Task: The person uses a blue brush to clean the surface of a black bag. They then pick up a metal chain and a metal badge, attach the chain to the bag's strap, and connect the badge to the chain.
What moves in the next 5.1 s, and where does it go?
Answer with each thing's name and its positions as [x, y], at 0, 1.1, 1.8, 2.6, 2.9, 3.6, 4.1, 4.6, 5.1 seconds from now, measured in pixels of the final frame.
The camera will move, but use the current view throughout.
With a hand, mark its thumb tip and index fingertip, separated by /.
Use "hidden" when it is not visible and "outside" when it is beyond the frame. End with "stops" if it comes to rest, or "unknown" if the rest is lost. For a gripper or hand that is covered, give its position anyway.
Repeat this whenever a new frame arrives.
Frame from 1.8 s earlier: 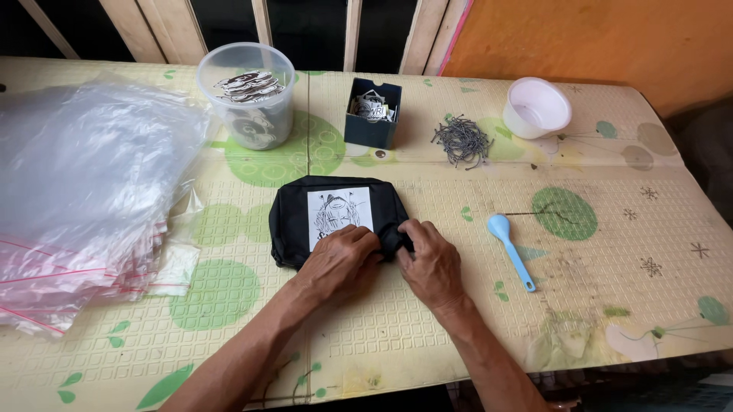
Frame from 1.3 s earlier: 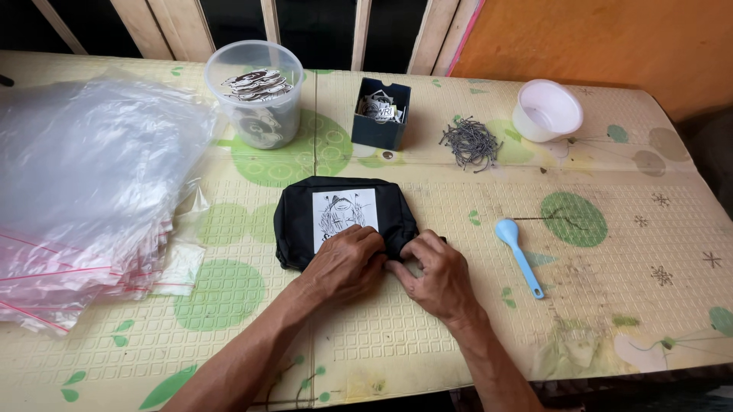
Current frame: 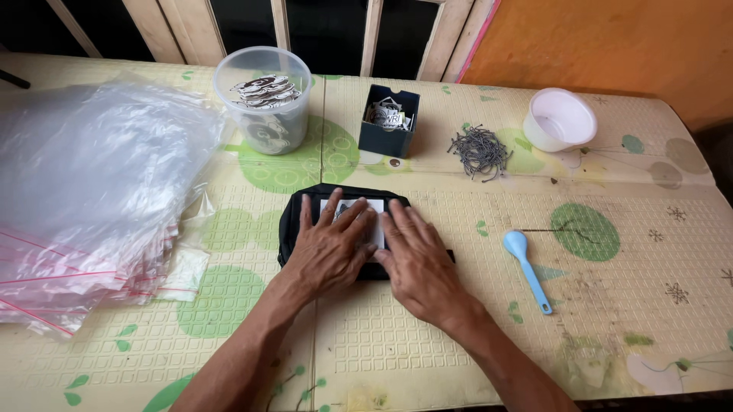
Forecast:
black pouch with white printed patch: [349, 232] [364, 228] stops
thin grey tag chain: hidden hidden [500, 146] [521, 103] [481, 127] [379, 198] [383, 190] [376, 201] [377, 196]
left hand: [373, 245]/[373, 212] [375, 253]/[363, 207] [380, 251]/[364, 205] [380, 251]/[364, 205] [369, 222]/[361, 197] [380, 187]/[366, 184] [376, 187]/[362, 187] stops
right hand: [376, 250]/[380, 216] [461, 178]/[460, 170] [493, 144]/[504, 158] [533, 99]/[530, 105] [487, 125]/[486, 136] [378, 206]/[377, 212] [401, 178]/[387, 182] [375, 207]/[380, 202] [382, 194]/[375, 196]

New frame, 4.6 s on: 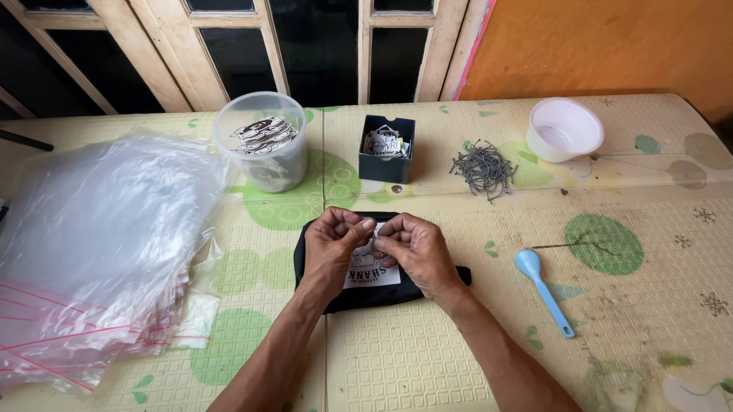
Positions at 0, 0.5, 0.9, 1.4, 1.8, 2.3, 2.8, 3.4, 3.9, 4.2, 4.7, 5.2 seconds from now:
thin grey tag chain: [374, 233] [375, 228] [372, 235] [372, 234] [374, 230] [380, 232] [390, 237] [446, 288] [447, 290] [447, 290] [433, 286] [431, 282]
left hand: [371, 223]/[359, 222] [369, 221]/[358, 223] [370, 221]/[359, 223] [374, 221]/[362, 227] [367, 221]/[356, 229] [379, 229]/[362, 223] [385, 239]/[374, 229] [412, 297]/[434, 296] [417, 293]/[426, 295] [421, 291]/[423, 292] [417, 281]/[416, 280] [416, 299]/[426, 290]
right hand: [374, 240]/[379, 234] [379, 227]/[373, 229] [373, 243]/[374, 235] [362, 243]/[375, 226] [379, 231]/[376, 230] [383, 231]/[380, 232] [395, 234]/[392, 236] [452, 288]/[450, 290] [453, 291]/[452, 292] [452, 292]/[451, 293] [435, 289]/[436, 287] [439, 283]/[432, 285]

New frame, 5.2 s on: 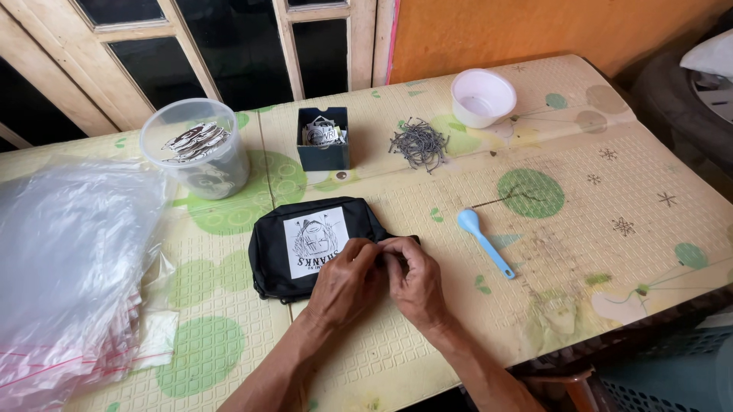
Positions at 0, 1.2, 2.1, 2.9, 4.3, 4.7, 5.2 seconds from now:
thin grey tag chain: [381, 251] [390, 251] [387, 252] [380, 261] [378, 266] [379, 263] [388, 260]
right hand: [388, 250]/[381, 252] [395, 250]/[387, 250] [395, 253]/[390, 252] [387, 263]/[388, 263] stops

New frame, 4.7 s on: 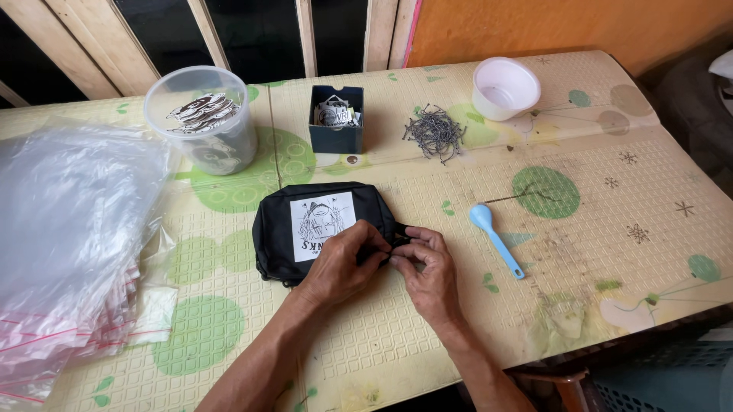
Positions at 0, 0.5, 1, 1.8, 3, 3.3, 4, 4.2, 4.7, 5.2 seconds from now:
skull-and-crossbones badge tag: hidden hidden hidden hidden hidden hidden hidden [205, 97] [167, 76] [199, 127]
left hand: [384, 259]/[382, 246] [391, 261]/[391, 259] [378, 244]/[373, 238] [368, 238]/[361, 229] [367, 241]/[362, 227] [368, 241]/[362, 231] [193, 109]/[193, 105] [192, 107]/[195, 98] [153, 100]/[132, 74] [182, 141]/[186, 143]
right hand: [393, 257]/[395, 255] [398, 256]/[395, 255] [392, 251]/[384, 248] [369, 252]/[369, 245] [377, 247]/[372, 245] [380, 248]/[378, 251] stops

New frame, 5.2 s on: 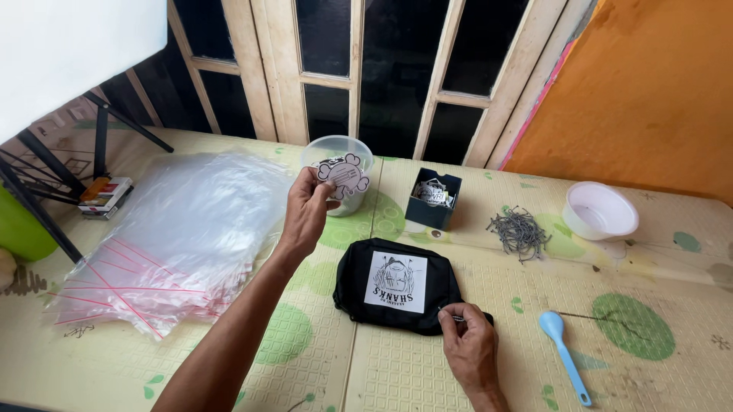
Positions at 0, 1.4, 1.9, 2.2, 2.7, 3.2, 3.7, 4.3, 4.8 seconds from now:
skull-and-crossbones badge tag: [342, 176] [427, 306] [428, 289] [433, 298] [435, 303] [432, 313] [438, 306] [435, 301] [435, 291]
left hand: [329, 183]/[330, 184] [447, 326]/[427, 300] [428, 302]/[431, 296] [428, 307]/[435, 303] [430, 311]/[438, 305] [412, 322]/[439, 313] [446, 325]/[446, 312] [441, 315]/[440, 308] [433, 292]/[441, 287]

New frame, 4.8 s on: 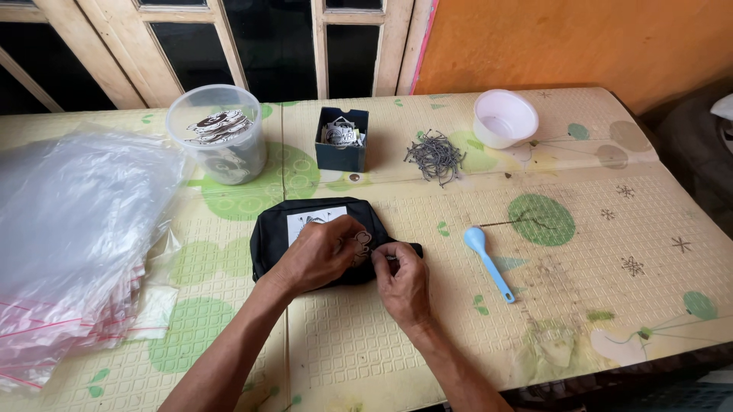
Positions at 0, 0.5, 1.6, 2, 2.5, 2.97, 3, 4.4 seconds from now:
left hand: [353, 245]/[361, 237] [362, 250]/[369, 241] [366, 253]/[374, 242] [352, 229]/[367, 229] [359, 258]/[366, 249] [363, 253]/[364, 251] stops

